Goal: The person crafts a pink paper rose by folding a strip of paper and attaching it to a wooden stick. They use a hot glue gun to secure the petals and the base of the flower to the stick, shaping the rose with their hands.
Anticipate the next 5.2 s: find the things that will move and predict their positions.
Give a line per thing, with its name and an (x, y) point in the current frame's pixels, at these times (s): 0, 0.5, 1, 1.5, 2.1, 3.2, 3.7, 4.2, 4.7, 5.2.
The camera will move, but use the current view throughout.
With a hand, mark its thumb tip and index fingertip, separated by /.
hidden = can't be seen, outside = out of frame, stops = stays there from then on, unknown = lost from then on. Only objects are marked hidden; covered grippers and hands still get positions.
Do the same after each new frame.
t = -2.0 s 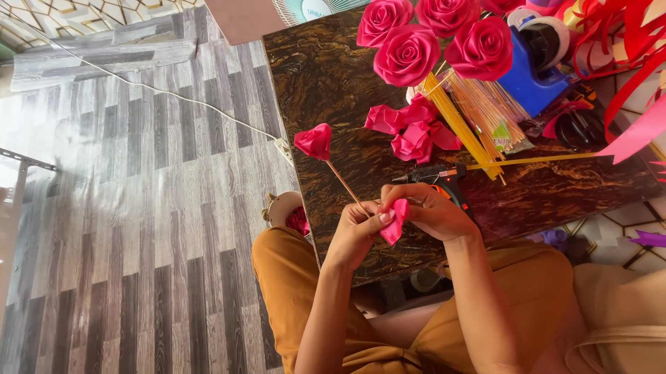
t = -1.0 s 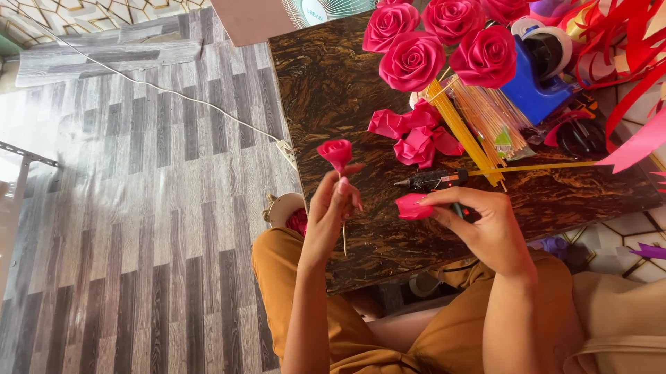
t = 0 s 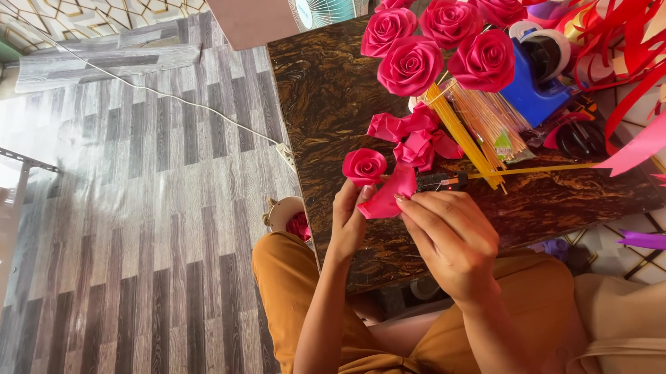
pink rose on wooden stick: (364, 167) (376, 182) (384, 187) (388, 194) (389, 198) (398, 207) (392, 208) (396, 210) (398, 211) (400, 213)
folded pink petal: (389, 195) (392, 206) (390, 211) (388, 217) (385, 218) (392, 226) (387, 226) hidden hidden hidden
left hand: (367, 184)/(384, 178) (383, 209)/(390, 199) (387, 208)/(392, 207) (389, 213)/(396, 205) (387, 210)/(389, 221) (391, 213)/(401, 212) (386, 213)/(390, 222) (394, 212)/(400, 212) (396, 210)/(403, 210) (399, 211)/(406, 212)
right hand: (402, 200)/(397, 205) (402, 217)/(401, 212) (402, 218)/(401, 213) (403, 222)/(401, 216) (398, 228)/(401, 222) (422, 238)/(431, 232) (417, 236)/(434, 228) (430, 227)/(443, 213) (427, 220)/(443, 203) (433, 214)/(444, 195)

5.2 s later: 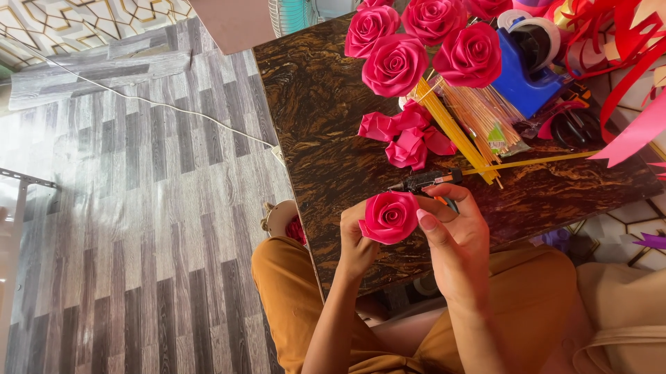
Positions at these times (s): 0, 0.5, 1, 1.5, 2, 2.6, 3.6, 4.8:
pink rose on wooden stick: (390, 216) (394, 217) (394, 218) (396, 218) (395, 217) (397, 212) (393, 209) (393, 203)
left hand: (389, 214)/(397, 214) (390, 218)/(403, 218) (389, 219)/(398, 223) (390, 218)/(399, 224) (383, 223)/(397, 217) (388, 218)/(404, 210) (386, 208)/(398, 216) (395, 200)/(404, 204)
right hand: (423, 217)/(433, 195) (423, 211)/(433, 186) (419, 207)/(428, 180) (411, 206)/(423, 172) (396, 202)/(408, 166) (396, 198)/(414, 169) (390, 196)/(393, 187) (407, 239)/(420, 184)

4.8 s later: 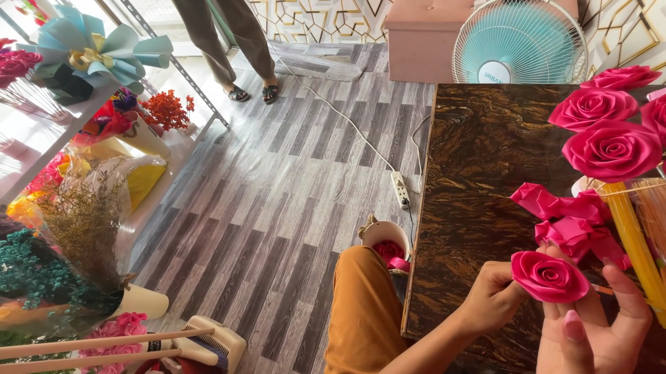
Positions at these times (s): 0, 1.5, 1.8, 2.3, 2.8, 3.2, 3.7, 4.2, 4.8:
pink rose on wooden stick: (548, 276) (526, 262) (529, 273) (540, 274) (535, 269) (538, 272) (531, 266) (532, 266) (518, 239)
left hand: (540, 276)/(549, 285) (522, 267)/(530, 290) (527, 276)/(535, 288) (532, 278)/(533, 297) (526, 274)/(534, 296) (528, 276)/(524, 305) (523, 274)/(527, 297) (523, 275)/(526, 298) (514, 258)/(538, 268)
right hand: (567, 317)/(611, 273) (521, 305)/(543, 256) (530, 290)/(541, 256) (535, 295)/(537, 270) (536, 298)/(541, 265) (525, 302)/(534, 276) (518, 300)/(530, 270) (514, 299)/(530, 268) (562, 303)/(563, 285)

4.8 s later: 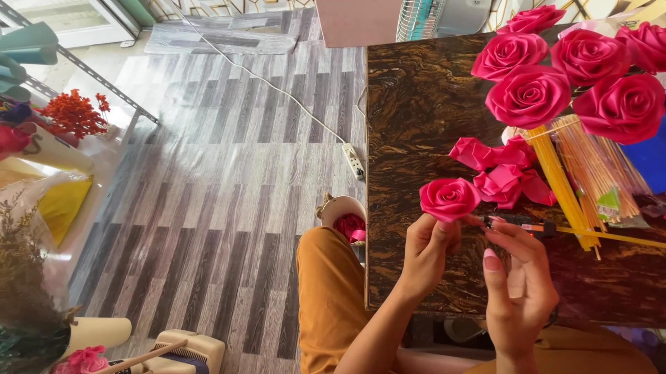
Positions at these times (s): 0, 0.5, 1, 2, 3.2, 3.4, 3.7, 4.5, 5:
pink rose on wooden stick: (450, 198) (449, 197) (445, 203) (473, 233) (478, 239) (481, 241) (473, 247) (470, 267) (462, 281)
left hand: (447, 219)/(471, 223) (449, 222)/(460, 230) (446, 216)/(452, 216) (459, 239)/(462, 247) (465, 243)/(464, 255) (466, 245)/(464, 256) (462, 249)/(457, 264) (462, 262)/(458, 276) (457, 282)/(473, 281)
right hand: (492, 255)/(492, 237) (484, 258)/(484, 250) (485, 262)/(495, 251) (465, 256)/(477, 252) (472, 257)/(476, 256) (474, 261)/(478, 258) (479, 287)/(494, 272) (468, 307)/(488, 291) (500, 307)/(508, 276)

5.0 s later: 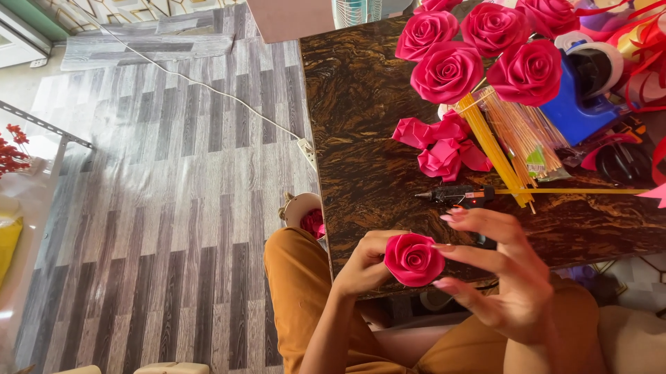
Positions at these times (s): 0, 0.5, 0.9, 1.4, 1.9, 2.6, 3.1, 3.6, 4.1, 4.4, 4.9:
pink rose on wooden stick: (413, 260) (422, 254) (420, 253) (415, 272) (413, 279) (400, 273) (361, 236) (372, 239) (323, 209) (319, 191) (306, 203)
folded pink petal: (476, 157) (476, 157) (476, 157) (476, 157) (476, 157) (476, 157) (476, 157) (476, 157) (476, 157) (469, 147) (527, 205)
left hand: (408, 262)/(424, 257) (408, 259)/(418, 262) (404, 254)/(408, 264) (403, 271)/(401, 273) (397, 271)/(390, 276) (385, 270)/(393, 277) (374, 244)/(377, 239) (373, 244)/(378, 261) (342, 235)/(358, 246) (341, 228)/(357, 244) (353, 225)/(365, 243)
right hand: (443, 280)/(446, 249) (432, 267)/(428, 250) (437, 263)/(436, 250) (441, 281)/(439, 254) (432, 311)/(409, 265) (440, 289)/(419, 237) (519, 183)/(508, 174) (521, 150)/(520, 146) (481, 176)/(480, 154) (480, 160)/(481, 162) (525, 201)/(527, 195)

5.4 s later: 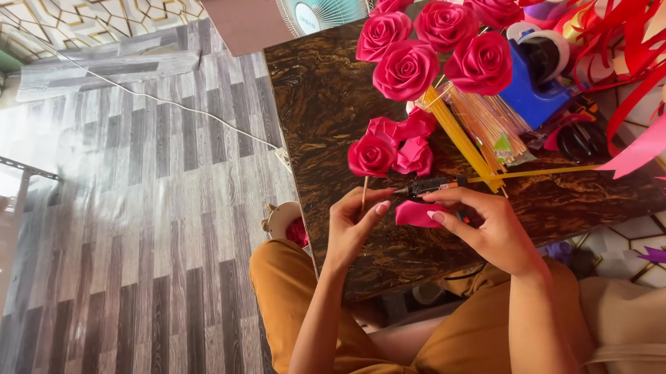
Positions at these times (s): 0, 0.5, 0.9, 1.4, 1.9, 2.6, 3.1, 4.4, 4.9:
pink rose on wooden stick: (371, 156) (353, 174) (314, 173) (311, 174) (312, 174) (313, 173) (310, 172) (304, 175) (304, 177)
folded pink petal: (419, 214) (397, 208) (369, 195) (367, 199) (359, 203) (367, 201) (368, 202) (373, 201) (374, 200)
black and orange hot glue gun: (440, 188) (440, 188) (439, 192) (448, 209) (434, 198) (423, 199) (428, 204) (446, 194) (453, 191)
left hand: (390, 207)/(390, 192) (386, 212)/(386, 209) (361, 202)/(361, 203) (359, 202)/(357, 210) (363, 202)/(360, 212) (364, 203)/(360, 215) (361, 201)/(358, 215) (360, 205)/(359, 216) (361, 207)/(359, 218)
right hand: (433, 210)/(423, 191) (439, 200)/(441, 180) (425, 212)/(462, 201) (435, 229)/(453, 233) (433, 214)/(452, 203) (427, 215)/(446, 201) (430, 220)/(450, 208) (447, 211)/(467, 199) (455, 207)/(472, 196)

